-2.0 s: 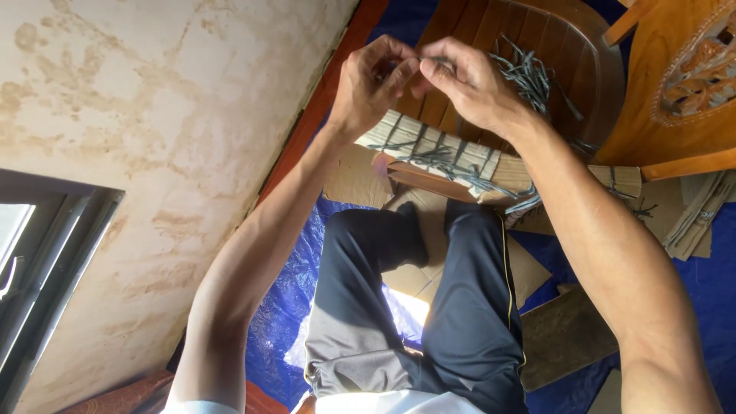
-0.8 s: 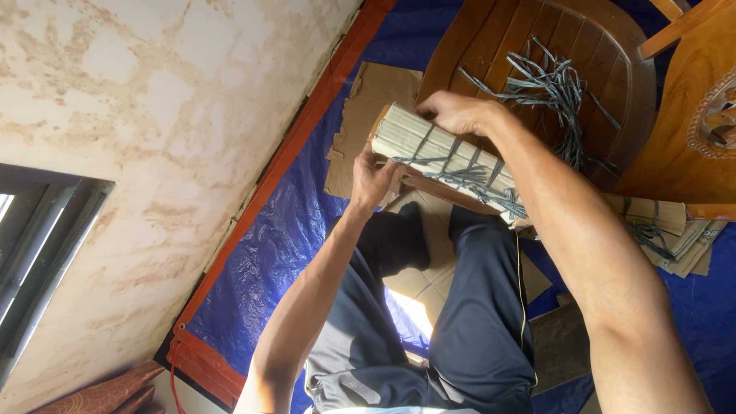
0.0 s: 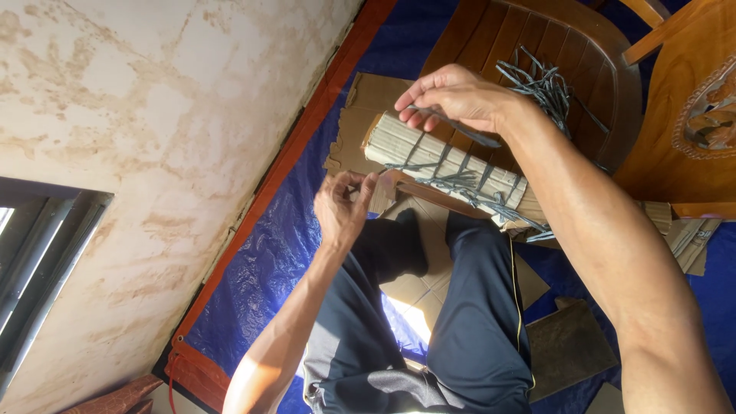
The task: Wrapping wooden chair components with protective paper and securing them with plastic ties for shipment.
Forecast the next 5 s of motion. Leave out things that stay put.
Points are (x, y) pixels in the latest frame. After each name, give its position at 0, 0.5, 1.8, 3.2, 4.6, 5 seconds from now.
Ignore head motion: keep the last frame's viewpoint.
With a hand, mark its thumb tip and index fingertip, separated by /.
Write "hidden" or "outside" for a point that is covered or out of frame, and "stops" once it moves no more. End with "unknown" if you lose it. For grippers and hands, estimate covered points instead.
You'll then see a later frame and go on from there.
grey plastic tie: (420, 113) (372, 141) (371, 152) (383, 148) (374, 130) (376, 131)
left hand: (373, 177)/(366, 183) (356, 138)/(346, 131) (366, 154)/(369, 135) (343, 157)/(358, 175) (373, 155)/(367, 149) (377, 157)/(371, 149)
right hand: (414, 104)/(401, 107) (388, 114)/(386, 117) (382, 144)/(380, 142) (391, 122)/(394, 134) (375, 143)/(379, 147) (375, 139)/(382, 134)

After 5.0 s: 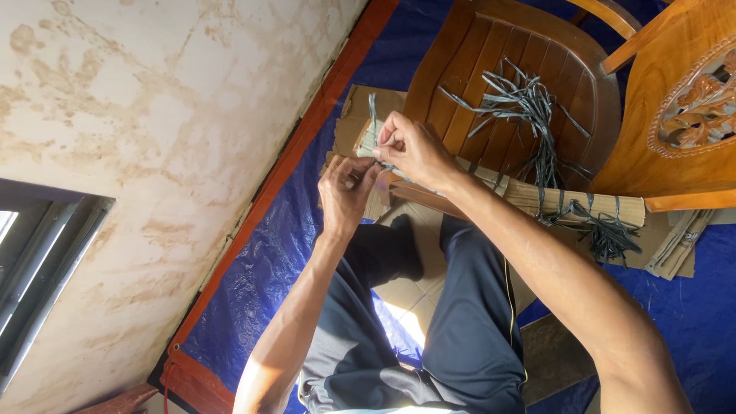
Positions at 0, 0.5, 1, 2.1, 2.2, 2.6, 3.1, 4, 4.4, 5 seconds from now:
grey plastic tie: (375, 144) (365, 150) (362, 151) (394, 138) stops
left hand: (376, 169)/(371, 161) (376, 166)/(369, 160) (366, 165)/(336, 155) (371, 181)/(359, 179) (364, 171)/(356, 166) (399, 157)/(389, 156) (394, 155)/(382, 158) (434, 138)/(423, 116) (451, 130)/(444, 128) (457, 129)/(451, 124)
right hand: (374, 151)/(381, 147) (377, 163)/(372, 158) (385, 157)/(398, 163) (408, 125)/(417, 123) (447, 126)/(453, 125) (478, 168)/(482, 180) (476, 156)/(474, 169) (471, 150)/(469, 164) (475, 150)/(473, 162) (479, 148)/(474, 162)

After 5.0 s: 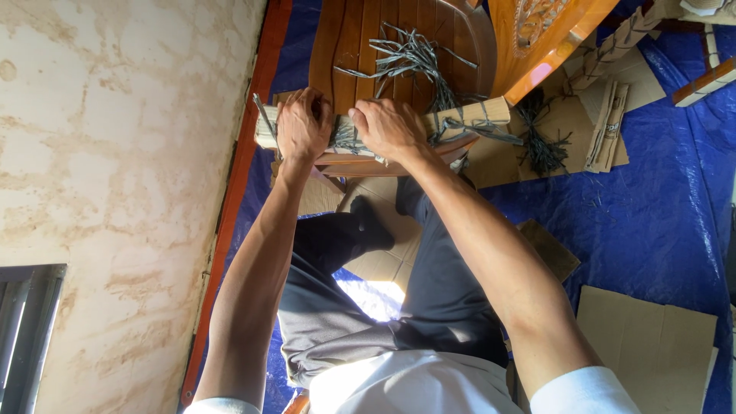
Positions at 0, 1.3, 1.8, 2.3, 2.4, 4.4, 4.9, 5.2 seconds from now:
carved wooden armchair: (446, 67) (456, 42) (431, 55) (420, 66) (425, 54) (392, 134) stops
left hand: (324, 100)/(321, 99) (384, 118)/(356, 71) (397, 137)/(356, 108) stops

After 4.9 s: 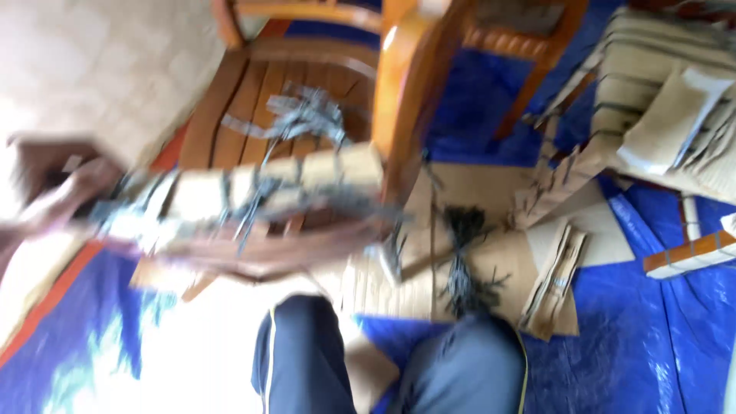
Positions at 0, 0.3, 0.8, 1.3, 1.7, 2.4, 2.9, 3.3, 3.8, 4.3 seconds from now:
narrow notched cardboard strip: hidden hidden (310, 380) (254, 312) (272, 298) (275, 301) (282, 299) (287, 303) (304, 319) (458, 317)
left hand: (113, 160)/(114, 164) (129, 190)/(120, 180) outside/(268, 406) (121, 353)/(132, 338) (151, 323)/(160, 316) (169, 313)/(119, 321) (227, 324)/(196, 306) (218, 321)/(191, 304) (220, 338)/(192, 330) (371, 362)/(356, 338)

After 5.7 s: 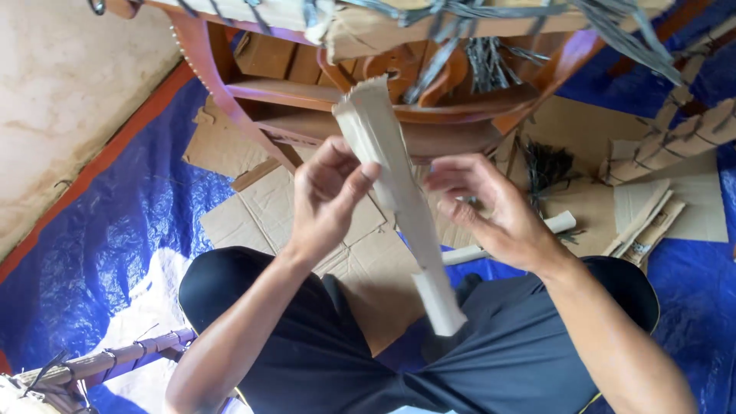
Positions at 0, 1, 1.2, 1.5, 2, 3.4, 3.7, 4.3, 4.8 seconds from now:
wide notched cardboard strip: (397, 201) (426, 127) (421, 127) (417, 128) (416, 134) (437, 90) (407, 101) (430, 91) (449, 112)
bound bundle of dark plastic ties: (543, 178) (543, 178) (543, 178) (543, 178) (543, 178) (543, 178) (543, 178) (598, 211) (531, 239)
left hand: (378, 171)/(377, 161) (313, 121)/(316, 89) (310, 109)/(321, 81) (345, 134)/(338, 89) (345, 124)/(332, 88) (370, 95)/(357, 63) (367, 102)/(352, 77) (352, 119)/(346, 75) (373, 117)/(355, 84)
right hand: (443, 207)/(441, 168) (500, 141)/(481, 142) (494, 141)/(474, 143) (492, 140)/(472, 143) (484, 161)/(523, 149) (545, 92)/(557, 86) (563, 195)/(558, 193) (569, 208)/(608, 212) (598, 164)/(607, 169)

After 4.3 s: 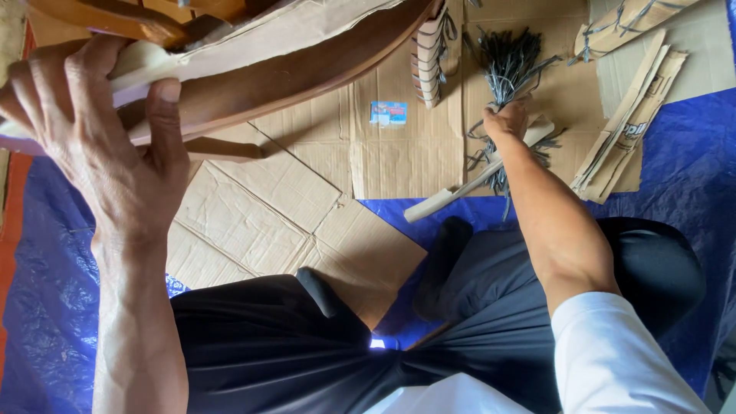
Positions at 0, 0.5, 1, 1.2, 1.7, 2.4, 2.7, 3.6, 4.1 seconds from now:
wide notched cardboard strip: (241, 46) (276, 63) (293, 68) (275, 79) (283, 79) (269, 56) (269, 47) (268, 46) (274, 43)
bound bundle of dark plastic ties: (506, 103) (434, 164) (434, 164) (434, 164) (434, 164) (459, 118) (437, 123) (334, 151) (318, 158)
left hand: (162, 116)/(121, 67) (188, 104)/(144, 74) (206, 109)/(162, 73) (207, 111)/(165, 78) (211, 114)/(170, 79) (188, 101)/(139, 63) (186, 85)/(135, 64) (256, 139)/(244, 108) (265, 151)/(252, 123)
right hand: (487, 110)/(523, 98) (483, 56)/(493, 57) unknown

